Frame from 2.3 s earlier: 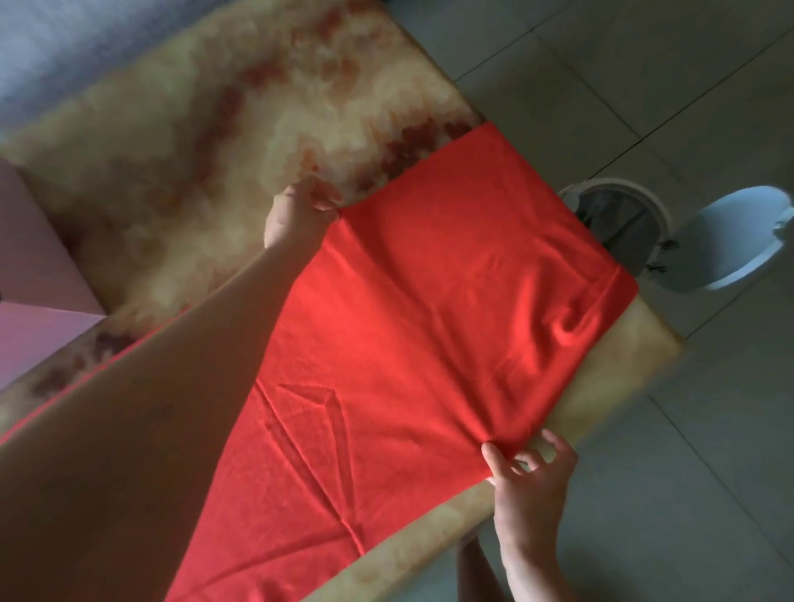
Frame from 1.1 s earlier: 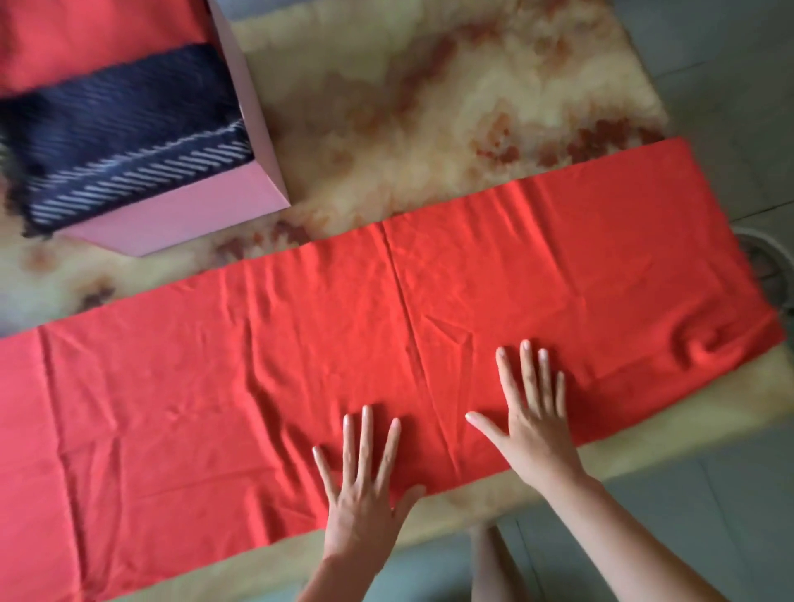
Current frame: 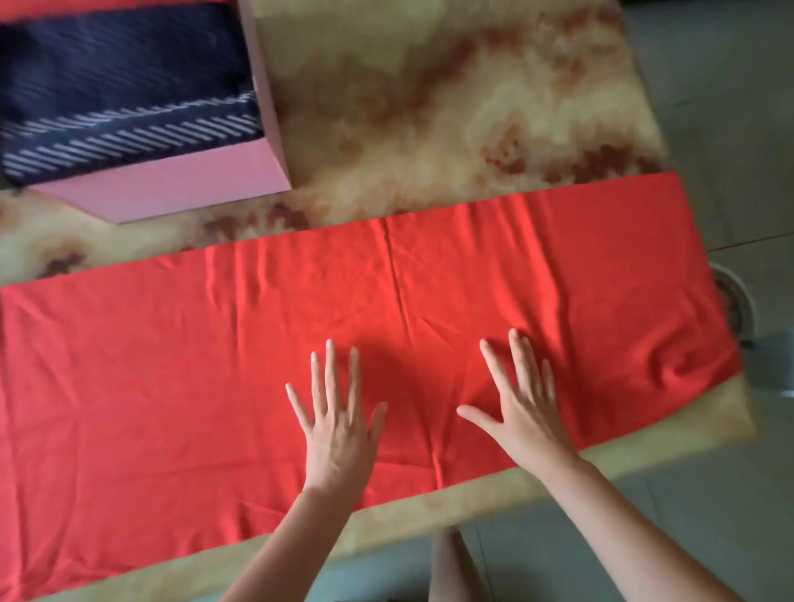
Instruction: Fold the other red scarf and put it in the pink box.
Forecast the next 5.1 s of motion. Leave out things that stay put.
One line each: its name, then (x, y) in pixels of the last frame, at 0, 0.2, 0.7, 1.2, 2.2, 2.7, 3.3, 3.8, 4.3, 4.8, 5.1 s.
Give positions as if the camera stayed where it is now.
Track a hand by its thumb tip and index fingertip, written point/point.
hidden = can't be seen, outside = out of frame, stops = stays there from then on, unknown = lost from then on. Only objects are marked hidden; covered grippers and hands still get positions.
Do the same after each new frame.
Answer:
red fringed scarf: (347, 366) (375, 362) (446, 337) (490, 342) (538, 255) (584, 369) (507, 361) (481, 354) (489, 358) (505, 360) (486, 356)
left hand: (384, 407)/(355, 357) (463, 400)/(453, 345) (650, 357)/(677, 310) (667, 384)/(696, 336) (711, 254)/(750, 234) (734, 234)/(733, 225) (531, 258)/(533, 245) (514, 275)/(533, 249) (564, 258)/(576, 217) (590, 226)/(579, 221) (546, 210)/(533, 205)
right hand: (460, 404)/(489, 340) (566, 376)/(591, 340) (767, 357)/(740, 375) (777, 393)/(772, 404) (751, 367)/(750, 371) (789, 371)/(779, 381) (580, 428)/(588, 421) (570, 440)/(578, 427) (646, 422)/(667, 414) (674, 418)/(680, 420) (638, 408)/(633, 407)

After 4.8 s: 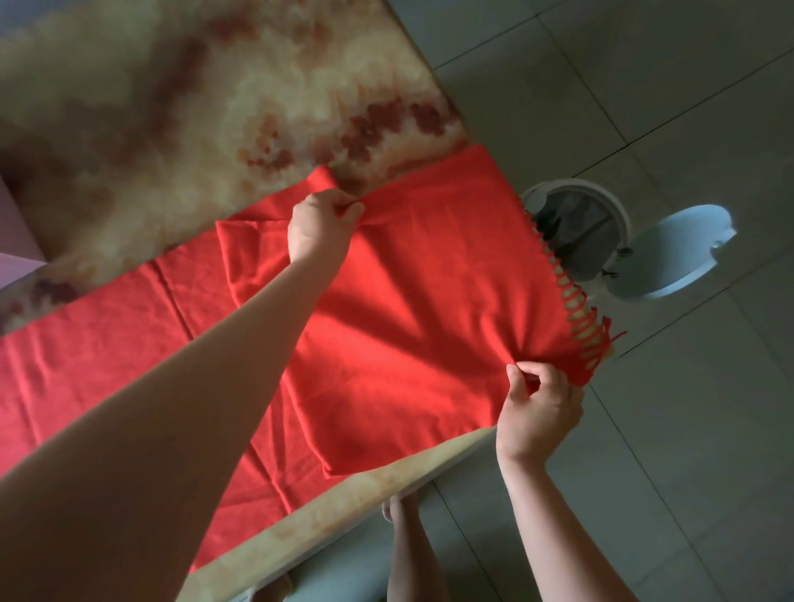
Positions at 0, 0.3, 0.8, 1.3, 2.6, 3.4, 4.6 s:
red fringed scarf: (316, 366) (270, 376) (183, 420) (119, 442) (120, 441) (48, 485) outside
left hand: (356, 201)/(352, 198) (291, 203)/(285, 201) (184, 274)/(168, 259) (344, 415)/(314, 388) (369, 443)/(356, 444) (237, 493)/(243, 487) outside
right hand: (512, 367)/(519, 367) (423, 383)/(426, 381) (297, 460)/(303, 448) (378, 326)/(394, 308) (344, 238)/(345, 218) (271, 276)/(235, 288) outside

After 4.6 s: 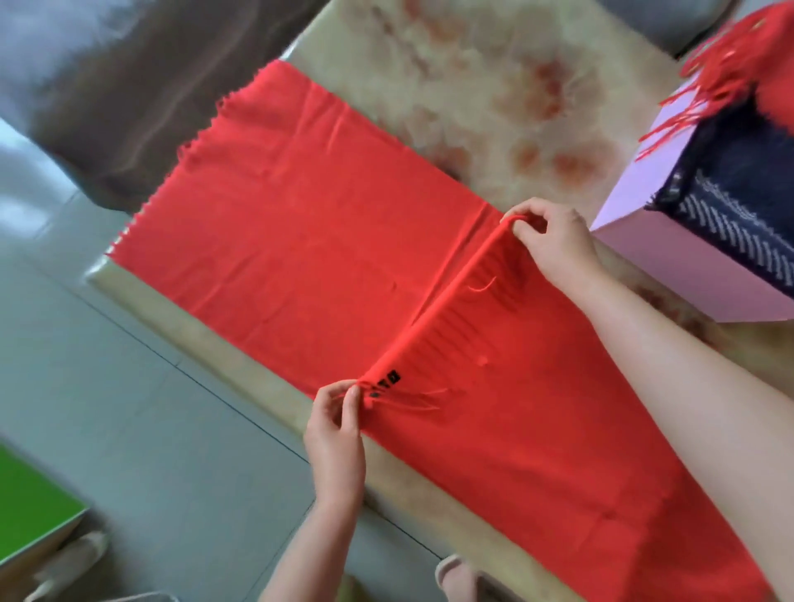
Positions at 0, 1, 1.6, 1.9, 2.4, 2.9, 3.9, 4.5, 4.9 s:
red fringed scarf: (434, 335) (375, 282) (358, 263) (358, 259) (348, 259) (348, 257) (361, 268) (353, 262) (354, 263)
left hand: (352, 389)/(361, 386) (116, 236)/(126, 234) (141, 253)/(96, 249) (153, 254)/(126, 264) (134, 249)/(106, 261) (115, 258)/(96, 243) (108, 230)/(96, 239) (125, 252)/(101, 253) (156, 265)/(144, 232)
right hand: (511, 224)/(500, 221) (265, 58)/(265, 65) (304, 84)/(279, 56) (288, 78)/(291, 61) (277, 52)/(276, 49) (280, 59)/(274, 50) (276, 65)/(280, 51) (292, 84)/(295, 69) (291, 66)/(291, 57)

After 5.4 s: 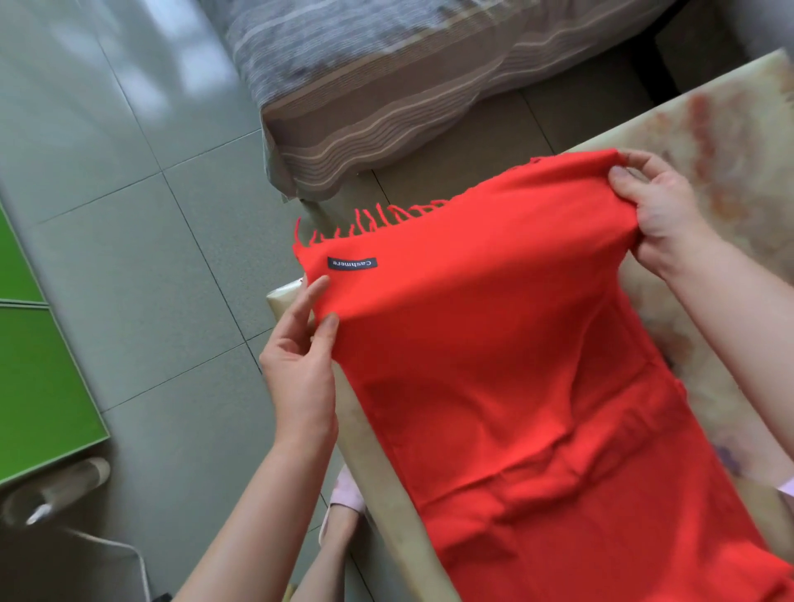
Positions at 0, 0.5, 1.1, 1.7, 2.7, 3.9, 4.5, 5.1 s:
red fringed scarf: (533, 403) (529, 414) (526, 403) (528, 404) (529, 409) (540, 456) (553, 486) (588, 512)
left hand: (337, 316)/(326, 281) (375, 320)/(353, 307) (339, 271)/(320, 263) (364, 325)/(373, 295) (355, 342)/(354, 293) (446, 449)/(391, 395) (477, 517)/(482, 506) outside/(461, 558)
right hand: (607, 174)/(612, 160) (564, 199)/(570, 211) (550, 152)/(554, 156) (576, 193)/(568, 167) (570, 175)/(580, 147) (654, 392)/(670, 401) (743, 470)/(741, 474) outside/(764, 587)

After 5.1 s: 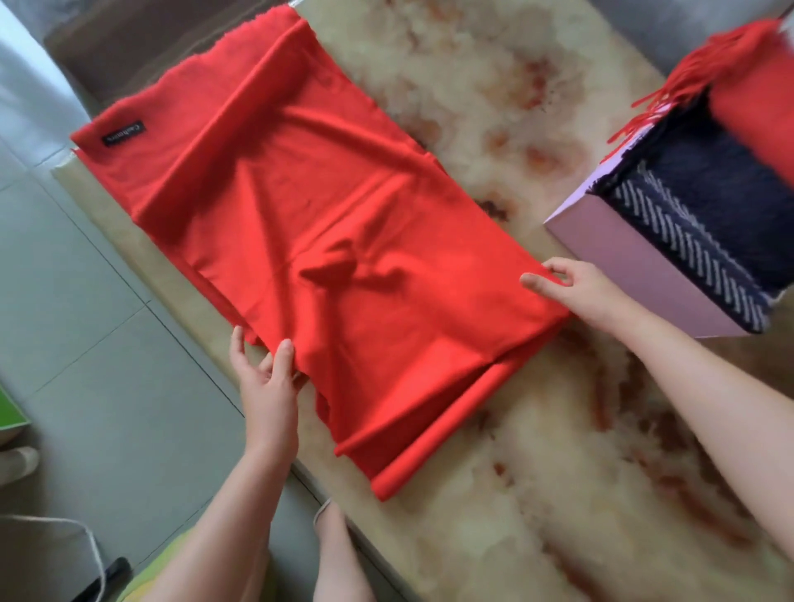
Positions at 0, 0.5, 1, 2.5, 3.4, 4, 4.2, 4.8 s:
red fringed scarf: (329, 242) (330, 249) (337, 267) (355, 265) (354, 283) (367, 287) (372, 294) (381, 299)
left hand: (286, 340)/(245, 321) (312, 370)/(273, 347) (338, 391)/(292, 365) (413, 493)/(409, 480) (485, 561)/(484, 541) outside/(515, 591) outside/(519, 601) outside
right hand: (518, 283)/(522, 285) (555, 308)/(564, 307) (569, 367)/(582, 362) (619, 398)/(637, 393) (629, 400)/(640, 400) (662, 403)/(671, 405) (675, 414)/(686, 416) (698, 435)/(699, 417)

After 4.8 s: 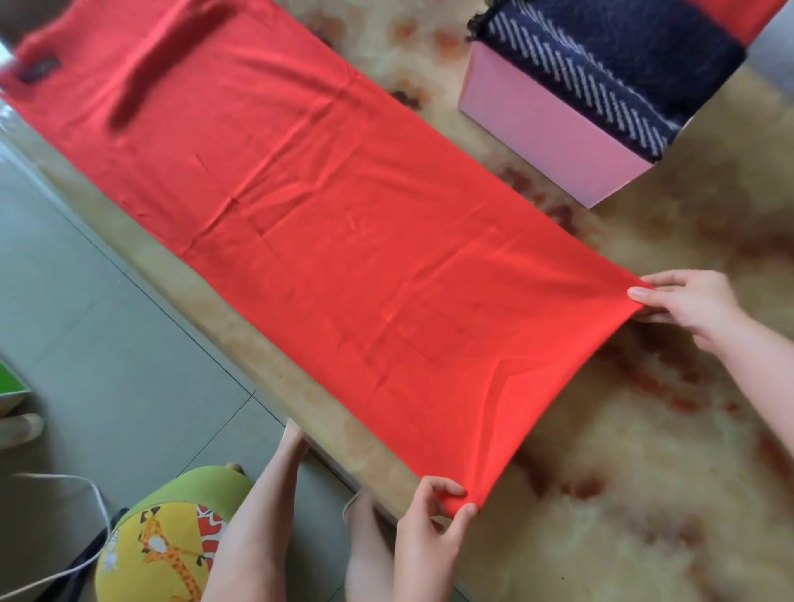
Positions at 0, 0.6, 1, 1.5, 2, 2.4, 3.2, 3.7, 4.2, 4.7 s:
red fringed scarf: (323, 223) (334, 229) (341, 237) stops
left hand: (476, 510)/(465, 490) (476, 529)/(480, 507) (476, 540)/(491, 516) (416, 416)/(412, 370) (352, 329)/(338, 277) (282, 248)/(271, 214) (207, 54)/(200, 15) outside outside (183, 63)/(195, 31)
right hand: (631, 299)/(635, 284) (621, 315)/(637, 312) (638, 322)/(650, 318) (503, 334)/(518, 292) (449, 298)/(466, 250) (423, 209)/(456, 181) (283, 91)/(305, 50) (283, 66)/(318, 38) (277, 67)/(312, 30) (283, 75)/(314, 30)

